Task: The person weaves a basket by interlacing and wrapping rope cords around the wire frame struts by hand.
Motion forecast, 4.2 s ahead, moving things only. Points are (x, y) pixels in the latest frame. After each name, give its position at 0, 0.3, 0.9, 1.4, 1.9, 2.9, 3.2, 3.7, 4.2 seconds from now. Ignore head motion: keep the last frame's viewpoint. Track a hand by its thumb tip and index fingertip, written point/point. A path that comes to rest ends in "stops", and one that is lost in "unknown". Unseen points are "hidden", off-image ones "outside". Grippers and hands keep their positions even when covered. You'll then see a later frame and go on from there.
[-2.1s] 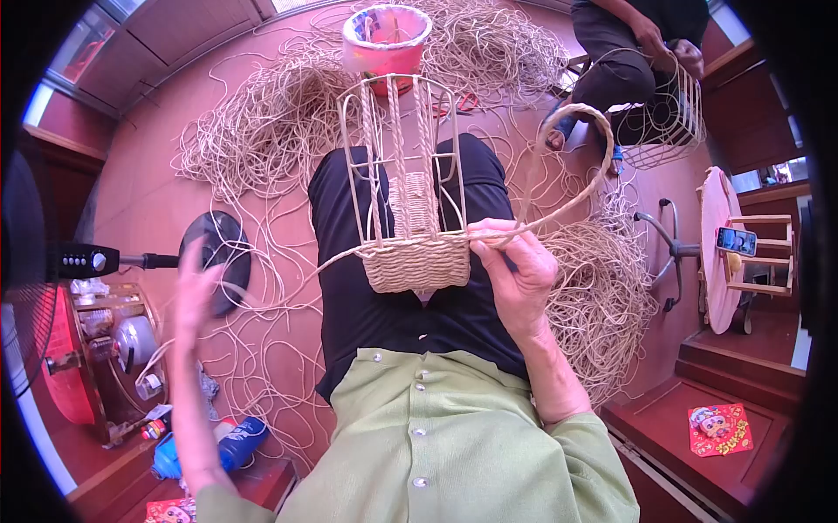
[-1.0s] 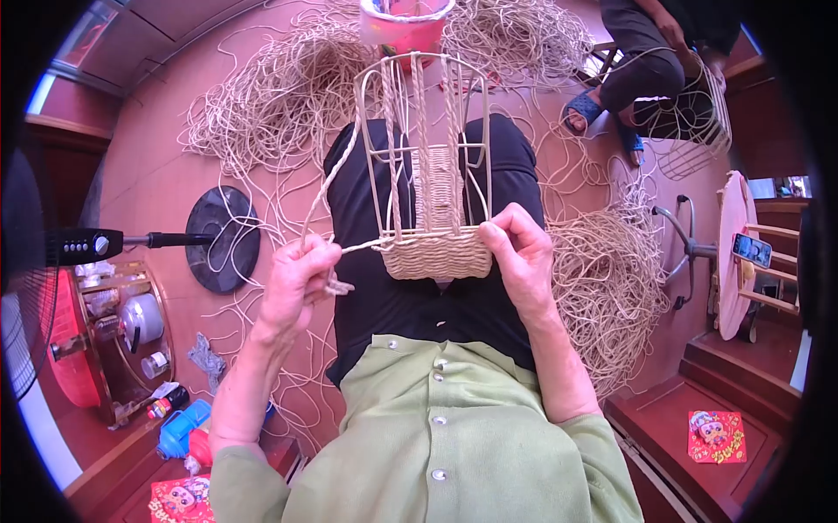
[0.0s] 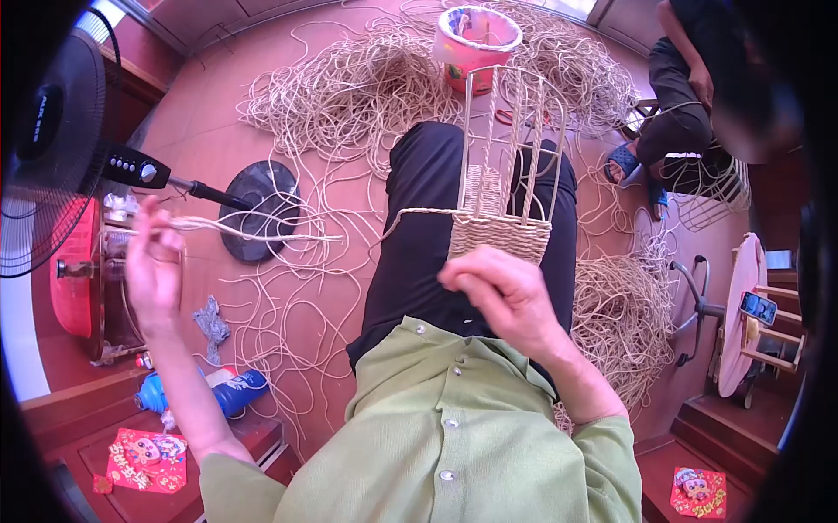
partly woven wire-frame basket: (508, 175) (508, 176) (534, 188) (542, 194) (537, 197) (527, 195) (527, 195) (530, 191) (511, 153)
beige twisted weaving cord: (216, 228) (390, 251) (413, 232) (432, 272) (454, 281) (447, 296) (457, 278) (446, 289) (442, 278)
left hand: (143, 216)/(151, 197) (273, 335)/(307, 311) (398, 235)/(419, 230) (422, 205)/(432, 192) (482, 213)/(492, 209) (475, 216)/(473, 198) (473, 215)/(476, 198) (481, 218)/(473, 180) (469, 85)/(521, 135)
right hand: (460, 281)/(448, 271) (406, 268)/(373, 279) (388, 303)/(396, 293) (493, 285)/(486, 260) (503, 296)/(502, 271) (496, 260)/(492, 229) (499, 263)/(495, 238) (496, 231)/(506, 225) (484, 186)/(510, 129)

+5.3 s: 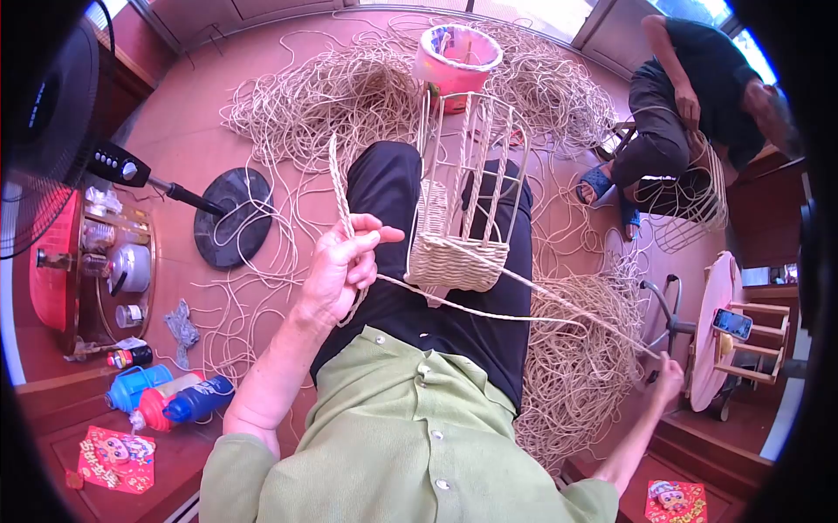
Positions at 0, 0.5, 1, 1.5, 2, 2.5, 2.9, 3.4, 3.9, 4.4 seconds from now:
partly woven wire-frame basket: (465, 203) (445, 187) (462, 182) (463, 183) (470, 179) (474, 167) (483, 165) (543, 169) (499, 179) (515, 188)
beige twisted weaving cord: (504, 316) (469, 302) (466, 298) (466, 299) (443, 293) (456, 296) (459, 298) (536, 310) (505, 311) (547, 240)
left hand: (372, 233)/(377, 224) (403, 222)/(403, 226) (423, 233)/(416, 232) (381, 218)/(394, 220) (349, 243)/(344, 229) (371, 218)/(360, 217) (377, 201)/(365, 207) (495, 349)/(507, 316) (427, 213)/(433, 202) (406, 196)/(403, 167)
right hand: (663, 351)/(664, 358) (507, 292)/(507, 305) (575, 223)/(574, 256) (555, 257)/(556, 279) (497, 263)/(508, 250) (461, 240)/(478, 243) (465, 242)/(482, 244) (496, 379)/(505, 353) (494, 236)/(492, 200) (649, 265)/(641, 247)

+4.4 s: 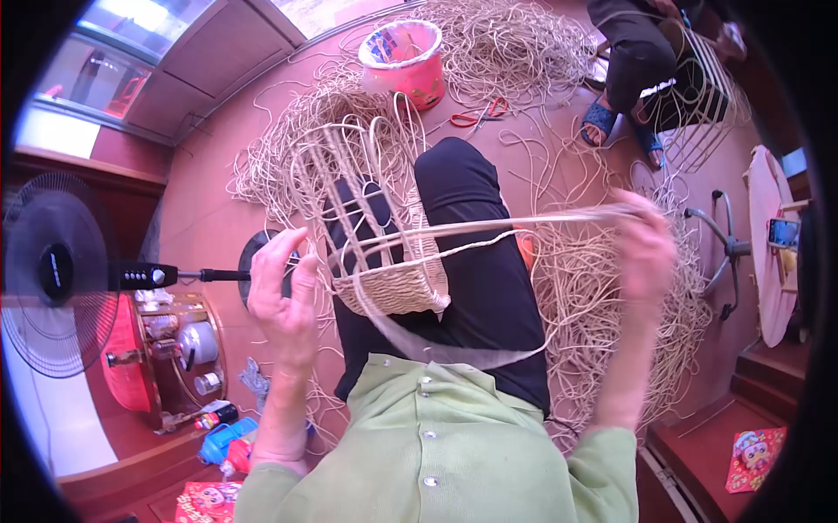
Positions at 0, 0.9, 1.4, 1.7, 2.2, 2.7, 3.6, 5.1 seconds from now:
partly woven wire-frame basket: (371, 222) (356, 230) (367, 222) (355, 218) (367, 222) (359, 229) (341, 238) (357, 225)
beige twisted weaving cord: (511, 225) (529, 237) (450, 315) (587, 277) (544, 246) (460, 268) (453, 323) (411, 261)
left hand: (310, 258)/(300, 233) (348, 285)/(356, 261) (347, 271)/(358, 256) (342, 275)/(361, 267) (370, 298)/(378, 277) (400, 274)/(378, 256) (421, 376)/(418, 326) (361, 247)/(356, 174)
right hand: (650, 212)/(630, 192) (718, 247)/(716, 242) (460, 272)/(456, 268) (736, 293)/(738, 298) (606, 235)/(612, 241) (440, 276)/(464, 280) (456, 366)/(439, 362) (411, 268)/(429, 272)

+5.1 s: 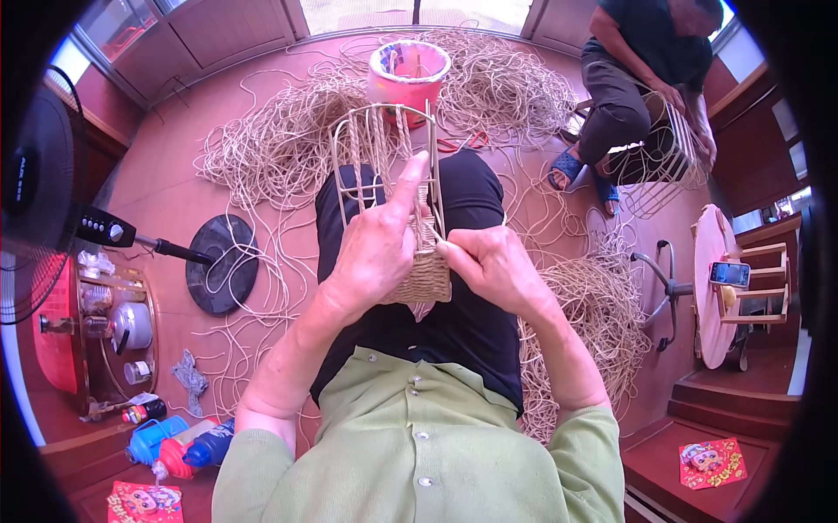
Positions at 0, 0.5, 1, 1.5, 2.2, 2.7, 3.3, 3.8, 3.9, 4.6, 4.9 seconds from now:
partly woven wire-frame basket: (395, 203) (408, 206) (412, 205) (413, 216) (413, 216) (411, 211) (402, 211) (415, 213) (423, 211) (417, 209) (428, 207)
beige twisted weaving cord: (443, 245) (428, 228) (397, 239) (310, 316) (344, 305) (308, 256) (346, 227) (354, 232) (352, 250) (340, 284) (360, 266)
left hand: (394, 225)/(412, 155) (347, 236)/(316, 172) (372, 232)/(381, 157) (154, 304)/(154, 282) (292, 290)/(292, 270) (286, 271)/(284, 241) (358, 258)/(370, 243) (357, 274)/(375, 253) (352, 306)/(371, 278) (347, 227)/(358, 231) (363, 222)/(372, 217)
right hand: (445, 249)/(454, 257) (428, 240)/(443, 249) (404, 244)/(414, 219) (247, 429)/(245, 423) (262, 431)/(266, 419) (453, 255)/(465, 214) (450, 264)/(446, 239) (426, 286)/(419, 257) (405, 306)/(398, 269) (398, 252)/(397, 217) (392, 262)/(394, 255)

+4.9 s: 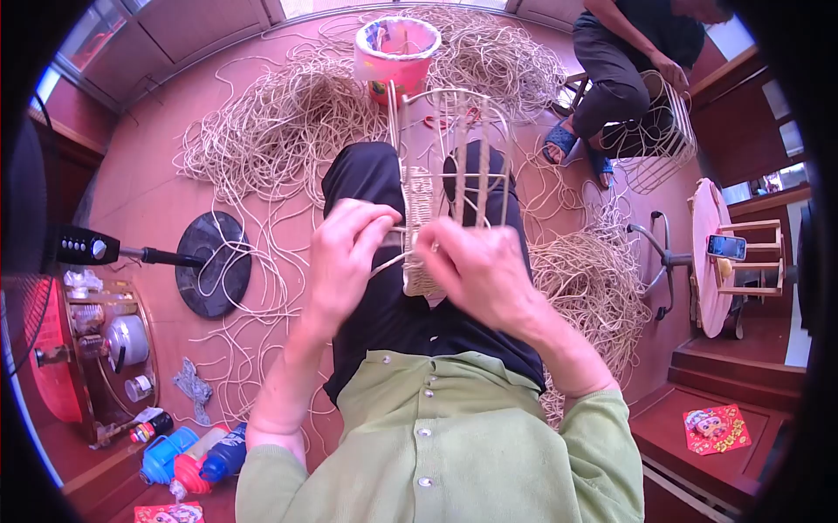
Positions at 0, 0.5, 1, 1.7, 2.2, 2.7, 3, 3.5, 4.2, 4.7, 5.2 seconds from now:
partly woven wire-frame basket: (452, 194) (426, 195) (420, 187) (428, 189) (410, 194) (406, 204) (415, 197) (414, 201) (415, 200) (414, 206) (422, 201)
beige twisted weaving cord: (388, 264) (391, 229) (409, 203) (447, 216) (450, 218) (535, 300) (499, 233) (517, 234) (527, 237) (549, 244) (526, 230)
left hand: (386, 214)/(393, 208) (372, 219)/(372, 219) (395, 215)/(391, 219) (454, 202)/(459, 186) (433, 224)/(435, 217) (371, 288)/(369, 290) (368, 242)/(374, 243) (368, 235)/(375, 241) (375, 243)/(374, 241) (444, 281)/(435, 255) (450, 280)/(450, 246)
right hand: (425, 258)/(426, 250) (472, 232)/(481, 229) (444, 238)/(454, 235) (482, 275)/(485, 265) (497, 226)/(486, 249) (674, 315)/(672, 307) (510, 260)/(506, 248) (546, 234)/(543, 216) (556, 243)/(568, 262) (603, 229)/(607, 252) (575, 226)/(582, 233)

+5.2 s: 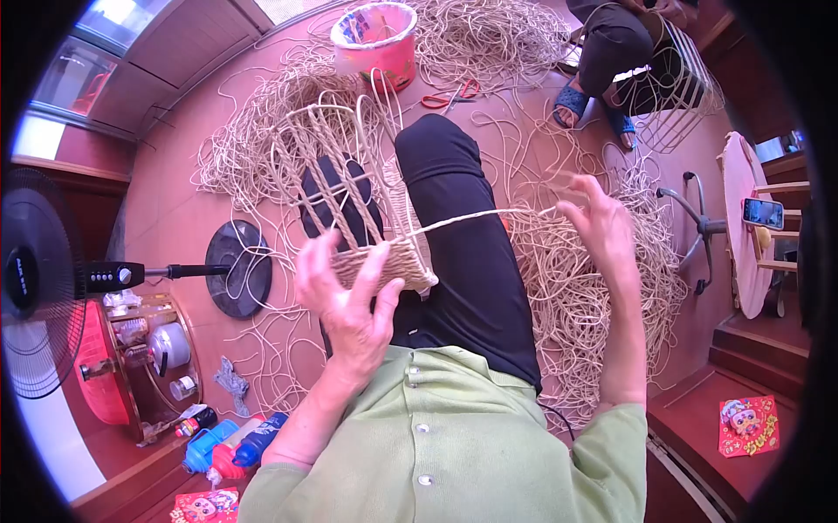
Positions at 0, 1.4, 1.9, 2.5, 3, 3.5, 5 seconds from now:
beige twisted weaving cord: (504, 212) (472, 278) (492, 307) (494, 330) (510, 312) (522, 293) (348, 230)
left hand: (396, 281)/(383, 248) (482, 190)/(489, 212) (94, 328)/(97, 332) (353, 240)/(368, 247) (374, 243)/(381, 252) (465, 318)/(466, 281) (331, 224)/(319, 151)
right hand: (563, 202)/(574, 209) (482, 227)/(504, 138) (699, 231)/(713, 223) (539, 205)/(537, 221) (562, 173)/(558, 187) (646, 221)/(629, 187) (358, 230)/(364, 210)

